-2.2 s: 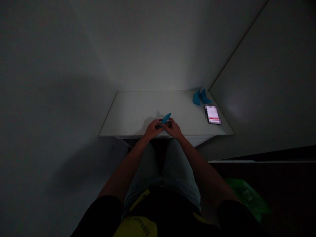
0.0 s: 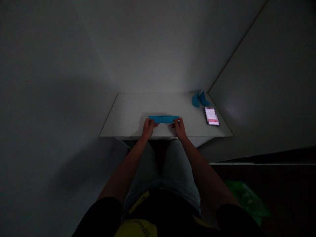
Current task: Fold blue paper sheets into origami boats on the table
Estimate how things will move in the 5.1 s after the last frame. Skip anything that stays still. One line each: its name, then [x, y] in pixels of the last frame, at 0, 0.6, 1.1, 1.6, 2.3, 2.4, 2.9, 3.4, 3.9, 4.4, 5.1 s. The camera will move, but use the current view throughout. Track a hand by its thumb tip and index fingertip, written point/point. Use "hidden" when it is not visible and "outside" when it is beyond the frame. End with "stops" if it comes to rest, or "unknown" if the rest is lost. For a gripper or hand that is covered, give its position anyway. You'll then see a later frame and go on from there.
blue origami paper: [164, 119] [162, 122] [161, 125] [164, 128] [193, 98] [192, 100] [193, 100] [190, 102] [169, 106] [163, 123] [164, 122]
left hand: [154, 118]/[152, 121] [158, 120]/[156, 124] [150, 117]/[151, 122] [151, 117]/[151, 123] [157, 120]/[156, 123] [157, 120]/[156, 124] [158, 122]/[157, 125] [159, 122]/[157, 125] [159, 121]/[155, 117] [155, 119]/[155, 118] [158, 120]/[155, 121]
right hand: [175, 119]/[175, 120] [170, 121]/[172, 125] [175, 125]/[173, 132] [174, 134]/[172, 132] [193, 105]/[193, 105] [192, 105]/[193, 103] [196, 107]/[199, 102] [192, 108]/[191, 107] [176, 116]/[172, 114] [172, 124]/[169, 120] [172, 121]/[172, 121]

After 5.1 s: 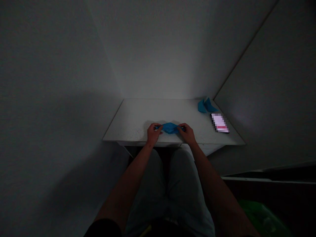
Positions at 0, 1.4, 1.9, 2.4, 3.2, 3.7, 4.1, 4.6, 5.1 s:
left hand: [163, 125]/[161, 126] [158, 121]/[158, 122] [156, 121]/[158, 121] [165, 127]/[161, 126] [162, 127]/[162, 127] [162, 126]/[161, 127] [162, 126]/[162, 127] [161, 126]/[165, 126] [163, 130]/[164, 125]
right hand: [178, 127]/[178, 127] [183, 123]/[179, 123] [187, 123]/[184, 123] [182, 127]/[186, 126] [180, 125]/[182, 122] stops

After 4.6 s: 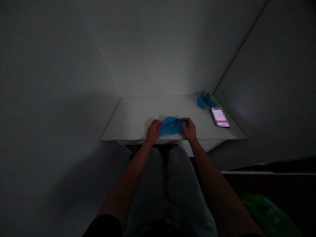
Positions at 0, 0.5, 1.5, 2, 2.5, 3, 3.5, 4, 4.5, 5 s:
blue origami paper: [171, 126] [171, 124] [174, 133] [171, 126] [165, 126] [165, 126] [138, 124] [129, 121] stops
left hand: [160, 124]/[164, 123] [163, 127]/[163, 122] [174, 123]/[174, 122] [157, 110]/[158, 112] [149, 110]/[149, 111] [166, 122]/[161, 119] [140, 121]/[139, 116] [137, 118]/[132, 113] stops
right hand: [182, 121]/[181, 119] [182, 122]/[180, 118] [178, 125]/[178, 121] [183, 119]/[182, 122] [182, 120]/[183, 119] [181, 122]/[185, 115] [177, 123]/[179, 118] [176, 123]/[177, 119] [179, 119]/[181, 114] [200, 108]/[201, 107]

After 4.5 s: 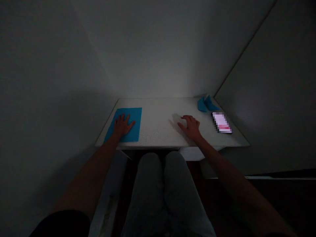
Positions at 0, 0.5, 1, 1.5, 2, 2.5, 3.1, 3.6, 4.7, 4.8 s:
blue origami paper: [201, 105] [202, 103] [190, 104] [183, 105] [181, 105] [180, 107] [177, 108] [172, 109] [166, 113] [166, 113]
left hand: [134, 121]/[128, 115] [135, 121]/[129, 115] [135, 121]/[129, 115] [132, 120]/[128, 115] [128, 112]/[121, 109] [131, 113]/[123, 109] [168, 114]/[166, 110] [165, 111]/[163, 111] [161, 116]/[161, 110] [162, 117]/[161, 110]
right hand: [179, 123]/[181, 118] [200, 111]/[202, 110] [192, 107]/[190, 102] [184, 113]/[183, 108] [182, 112]/[181, 109] [181, 113]/[181, 110] [175, 116]/[177, 112] [171, 120]/[171, 121] [167, 125]/[166, 118] [168, 124]/[168, 115]

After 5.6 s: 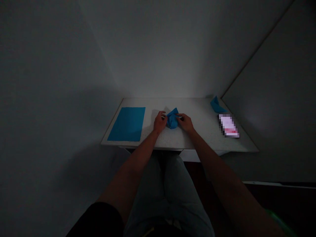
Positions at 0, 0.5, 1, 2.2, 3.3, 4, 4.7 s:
blue origami paper: [172, 119] [170, 123] [170, 123] [171, 126] [169, 124] [171, 119] [171, 120]
left hand: [166, 117]/[166, 113] [168, 117]/[168, 115] [170, 119]/[167, 115] [173, 120]/[170, 119] [163, 113]/[163, 115] [170, 116]/[168, 119] [163, 114]/[162, 118]
right hand: [176, 117]/[176, 115] [175, 123]/[171, 119] [174, 124]/[172, 118] [173, 119]/[173, 120] [174, 121]/[173, 118] [176, 119]/[178, 112] [176, 118]/[176, 117]

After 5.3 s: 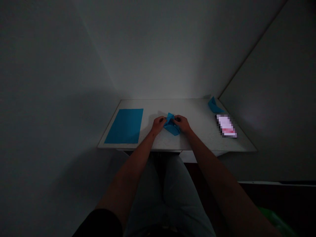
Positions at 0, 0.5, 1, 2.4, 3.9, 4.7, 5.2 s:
blue origami paper: [171, 124] [174, 123] [172, 123] [175, 117] [177, 127] [168, 129] [163, 137]
left hand: [167, 119]/[164, 123] [163, 113]/[161, 117] [159, 111]/[158, 115] unknown
right hand: [171, 119]/[173, 120] [181, 115]/[181, 117] [186, 111]/[186, 114] [185, 112]/[186, 114] [182, 135]/[183, 126] [187, 128]/[189, 121] [183, 127]/[184, 128]

